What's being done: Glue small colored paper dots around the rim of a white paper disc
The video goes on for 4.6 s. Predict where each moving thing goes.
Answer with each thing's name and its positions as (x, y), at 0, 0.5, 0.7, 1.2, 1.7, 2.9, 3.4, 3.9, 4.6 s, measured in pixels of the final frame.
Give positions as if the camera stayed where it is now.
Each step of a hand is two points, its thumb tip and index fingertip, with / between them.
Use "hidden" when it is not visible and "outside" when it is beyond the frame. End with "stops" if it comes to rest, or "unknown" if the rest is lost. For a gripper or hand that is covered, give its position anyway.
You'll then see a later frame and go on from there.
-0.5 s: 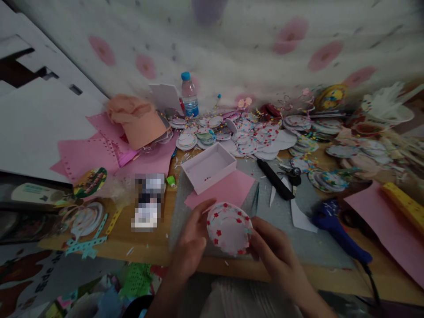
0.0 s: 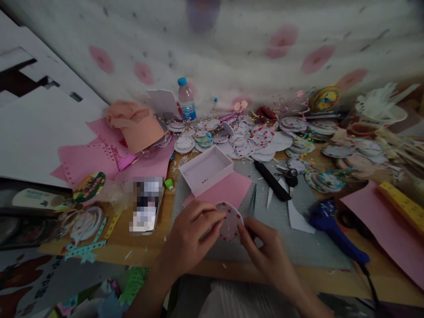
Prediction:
white paper disc with red decorations: (229, 222) (235, 224) (233, 225) (233, 215) (231, 216) (214, 224) stops
left hand: (216, 223)/(228, 215) (221, 212)/(227, 213) (219, 211)/(224, 212) (217, 208)/(218, 212) (215, 209)/(216, 206) (208, 217)/(208, 218) (208, 221)/(208, 221) stops
right hand: (238, 228)/(243, 244) (245, 227)/(250, 244) (244, 228)/(246, 243) (242, 228)/(240, 237) (241, 228)/(237, 234) (224, 219)/(222, 223) (219, 218)/(218, 218) stops

